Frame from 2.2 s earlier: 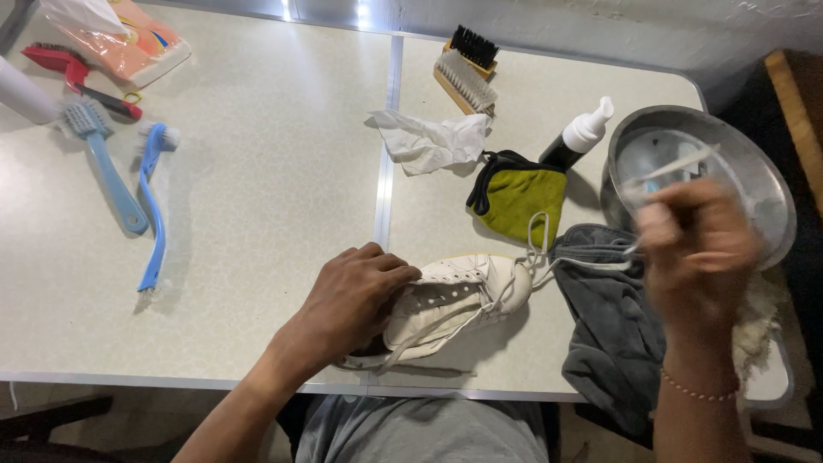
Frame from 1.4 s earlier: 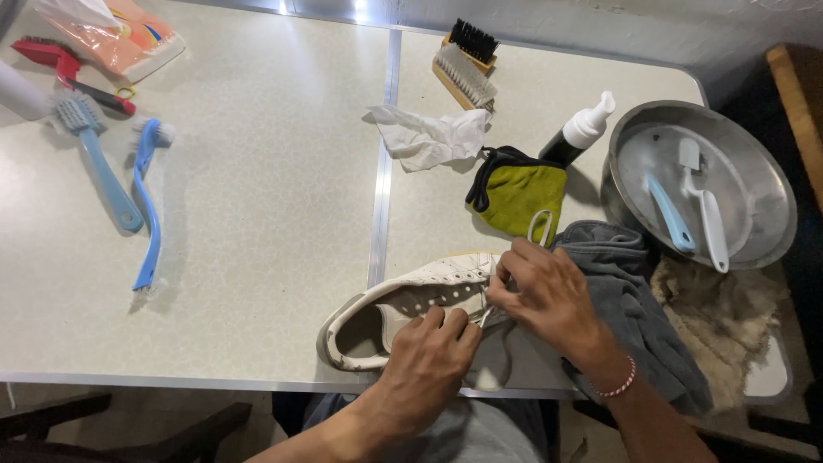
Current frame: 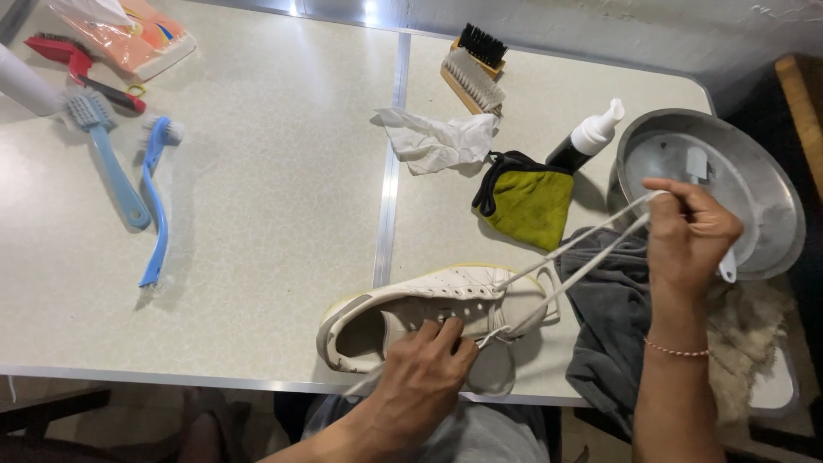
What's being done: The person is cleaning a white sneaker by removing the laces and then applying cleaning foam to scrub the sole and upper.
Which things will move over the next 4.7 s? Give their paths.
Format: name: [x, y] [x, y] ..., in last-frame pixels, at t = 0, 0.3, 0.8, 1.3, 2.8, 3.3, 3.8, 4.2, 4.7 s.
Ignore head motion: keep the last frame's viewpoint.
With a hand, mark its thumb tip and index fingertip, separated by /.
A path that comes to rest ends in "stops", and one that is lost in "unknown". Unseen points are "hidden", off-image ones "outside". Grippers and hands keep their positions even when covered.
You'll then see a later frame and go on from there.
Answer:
white sneaker: [427, 313] [432, 313] [429, 314] [431, 312] [433, 310] [430, 314] [424, 312] [442, 300] [436, 308]
white shoelace: [572, 268] [531, 308] [521, 289] [623, 283] [637, 312] [609, 287] [608, 281] [566, 280] [567, 291]
left hand: [445, 362]/[460, 355] [442, 351]/[459, 351] [441, 359]/[457, 355] [438, 351]/[456, 353] [429, 355]/[457, 351] [437, 358]/[456, 353] [426, 361]/[451, 349] [466, 341]/[460, 315] [413, 286]/[409, 292]
right hand: [664, 200]/[645, 179] [570, 281]/[563, 220] [540, 249]/[545, 231] [815, 228]/[793, 230] [814, 264]/[780, 264] [508, 293]/[506, 284] [739, 208]/[724, 207] [507, 336]/[513, 307] [531, 338]/[532, 335]

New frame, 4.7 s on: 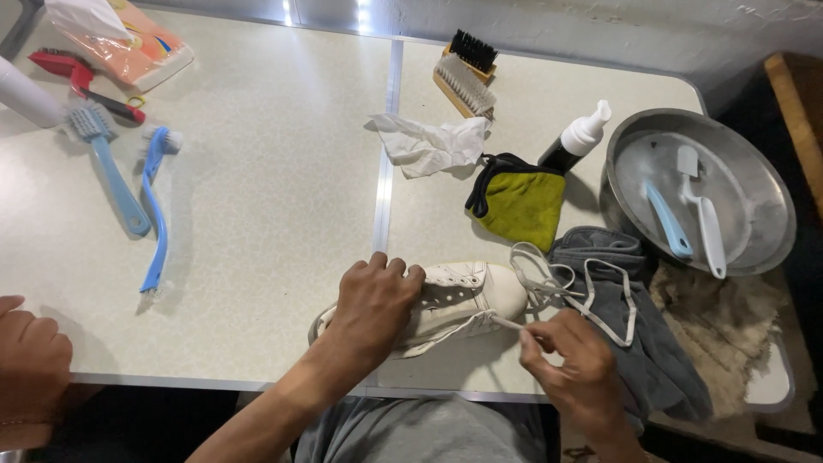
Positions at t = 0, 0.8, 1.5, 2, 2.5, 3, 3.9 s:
white sneaker: [431, 306] [432, 309] [413, 314] stops
white shoelace: [559, 288] [544, 292] [556, 373] [505, 330] [493, 312] [510, 301] [535, 334]
left hand: [409, 285]/[405, 291] [410, 311]/[416, 275] [574, 401]/[604, 368] [519, 309]/[529, 323] [493, 279]/[496, 298] [541, 332]/[535, 288] [529, 372]/[534, 343]
right hand: [525, 334]/[525, 332] [534, 329]/[554, 279] [566, 385]/[555, 354] [505, 367]/[505, 341] [478, 365]/[483, 361] [526, 340]/[513, 311] [514, 352]/[513, 340]

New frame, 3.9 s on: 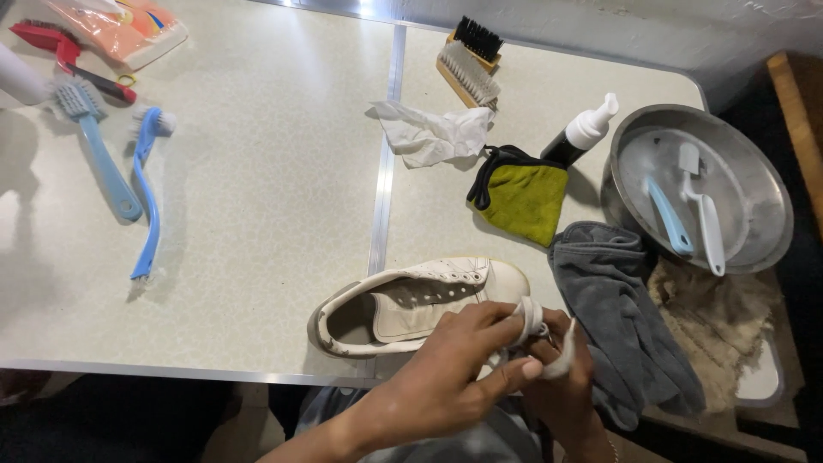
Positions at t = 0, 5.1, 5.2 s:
left hand: [537, 369]/[541, 339] [359, 327]/[357, 306] [359, 328]/[357, 305]

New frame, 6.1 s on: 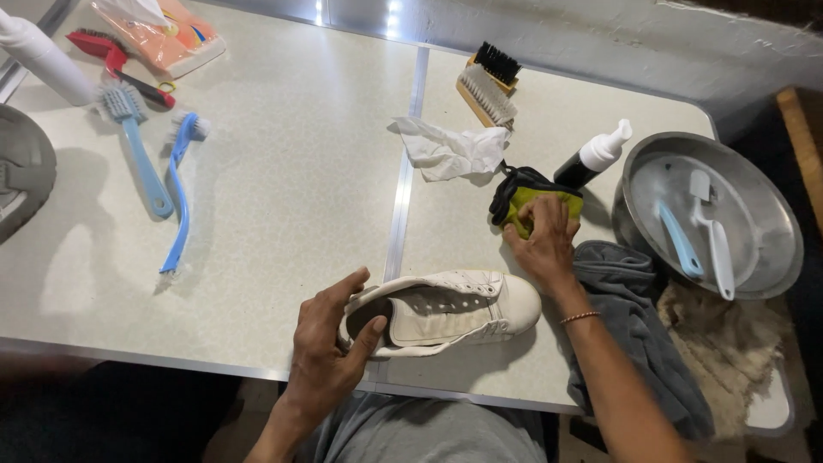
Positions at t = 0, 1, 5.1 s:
white sneaker: [437, 313] [440, 314] [439, 268]
left hand: [382, 322]/[363, 275] [412, 308]/[409, 276] [428, 276]/[440, 253]
right hand: [510, 230]/[525, 220] [478, 294]/[469, 265] [535, 327]/[519, 321]

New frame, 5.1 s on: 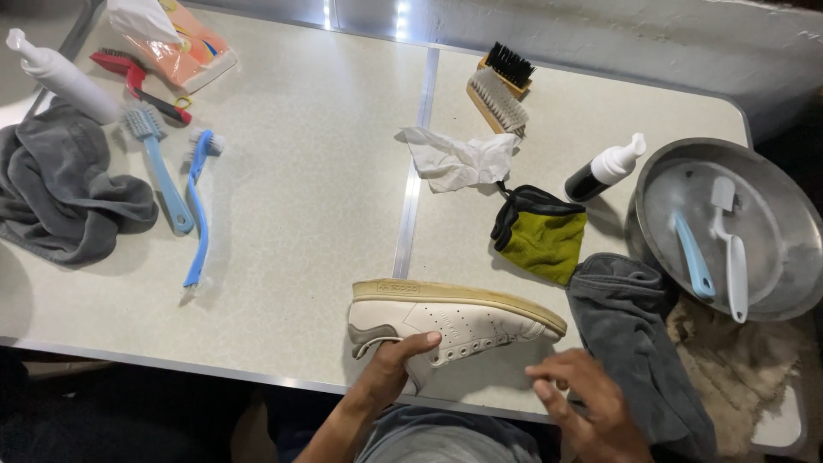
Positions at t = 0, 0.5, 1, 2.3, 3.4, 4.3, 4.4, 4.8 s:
white sneaker: [450, 322] [433, 315] [433, 309] [438, 307] [479, 331] [496, 338] [497, 338] [490, 341]
left hand: [438, 334]/[453, 301] [449, 349]/[441, 302] [442, 340]/[446, 304] [420, 345]/[450, 344] [398, 375]/[385, 369] [448, 390]/[436, 305] [449, 392]/[435, 306] [447, 395]/[429, 311]
right hand: [544, 385]/[529, 372] [531, 254]/[523, 244] [535, 257]/[528, 247] [546, 252]/[542, 247] [462, 384]/[467, 297] [543, 243]/[547, 240] [548, 238]/[550, 244] [573, 216]/[615, 189]

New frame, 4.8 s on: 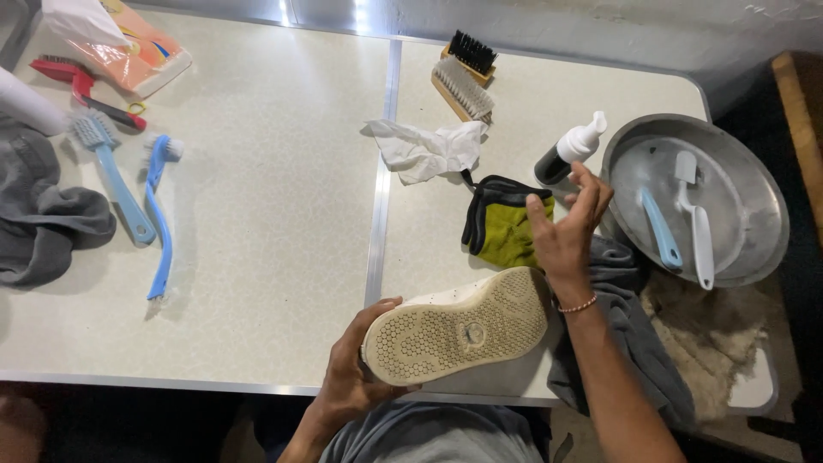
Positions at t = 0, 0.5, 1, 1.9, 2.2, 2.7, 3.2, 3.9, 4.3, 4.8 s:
white sneaker: [458, 328] [441, 317] [436, 309] [440, 313] [443, 313] [445, 313] [446, 310] [458, 298] stops
black foam bottle with white pump: [570, 149] [573, 145] [646, 172] [558, 326] [543, 338] [539, 336] [538, 334] [529, 340] [514, 342] [482, 361]
left hand: [418, 387]/[394, 304] [405, 379]/[373, 300] [393, 370]/[370, 290] [405, 372]/[370, 299] [409, 374]/[372, 300] [408, 374]/[372, 295] [411, 371]/[374, 294] [422, 357]/[389, 277] [411, 370]/[353, 312] [503, 448]/[500, 358]
right hand: [534, 198]/[572, 168] [538, 151]/[577, 159] [612, 191]/[653, 150] [532, 334]/[573, 292] [518, 340]/[564, 307] [512, 341]/[564, 313] [510, 334]/[559, 313] [506, 343]/[545, 311] [489, 346]/[519, 311] [459, 360]/[487, 317]

